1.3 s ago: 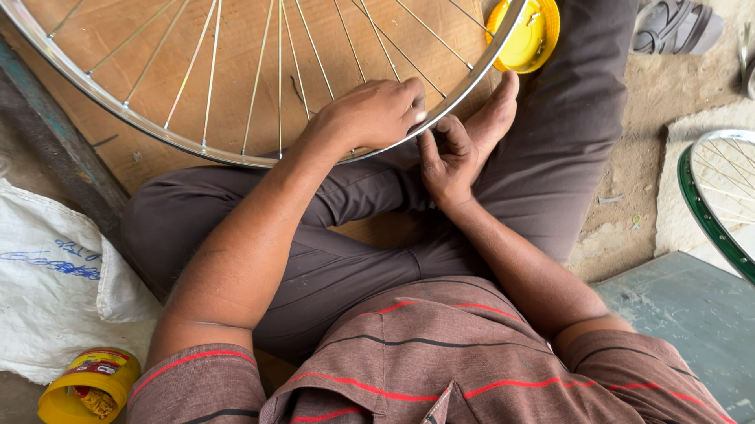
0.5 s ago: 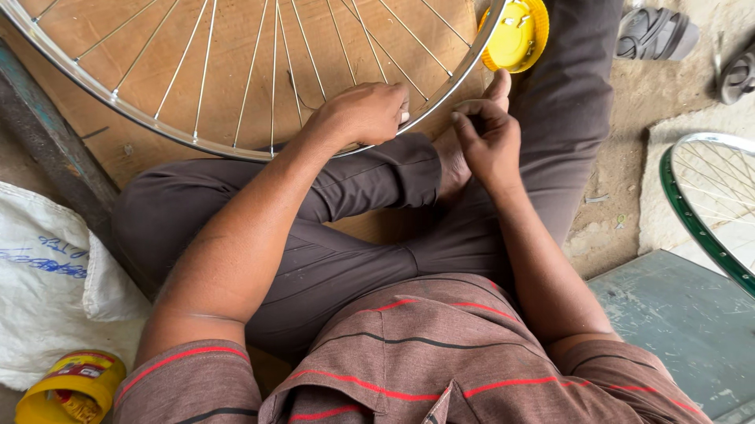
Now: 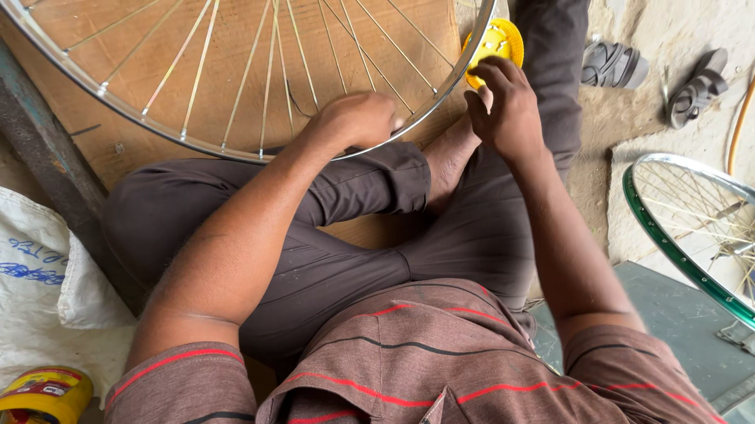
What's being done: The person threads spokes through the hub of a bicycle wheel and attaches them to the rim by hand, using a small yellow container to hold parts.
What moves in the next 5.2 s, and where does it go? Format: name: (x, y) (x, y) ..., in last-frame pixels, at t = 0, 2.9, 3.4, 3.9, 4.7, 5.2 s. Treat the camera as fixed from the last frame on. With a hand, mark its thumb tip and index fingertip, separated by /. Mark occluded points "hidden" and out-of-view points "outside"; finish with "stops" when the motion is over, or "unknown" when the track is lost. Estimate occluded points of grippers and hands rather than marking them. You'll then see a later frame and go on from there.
silver spoked bicycle wheel: (254, 49) (257, 37) (263, 31) (258, 45) (253, 41) (257, 25)
left hand: (394, 126)/(382, 123) (391, 37)/(395, 34) (410, 80)/(414, 79) (419, 75)/(418, 87) (415, 74)/(415, 88) (420, 83)/(416, 95)
right hand: (468, 95)/(473, 69) (444, 141)/(432, 128) unknown

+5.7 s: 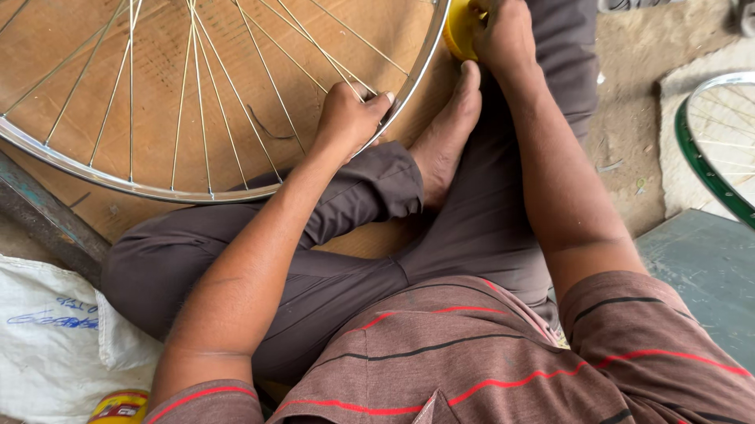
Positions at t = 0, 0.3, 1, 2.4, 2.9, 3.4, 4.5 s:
silver spoked bicycle wheel: (201, 71) (204, 74) (204, 90) (197, 70) (188, 21) outside outside
right hand: (481, 19)/(476, 4) outside/(491, 6) (392, 112)/(393, 109) (392, 118)/(396, 112) (395, 121)/(398, 116) (396, 127)/(400, 121) (398, 131)/(401, 122)

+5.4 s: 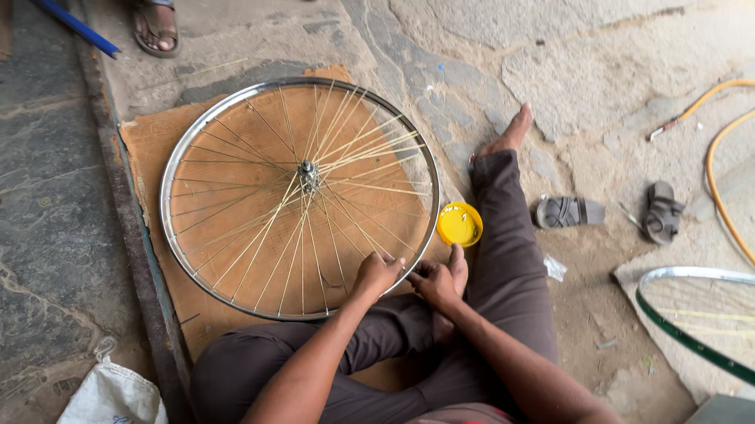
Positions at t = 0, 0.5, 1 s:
left hand: (403, 259)/(390, 266) (397, 278)/(394, 276) (418, 249)/(400, 234)
right hand: (405, 272)/(406, 273) (433, 254)/(431, 254) (446, 255)/(441, 253)

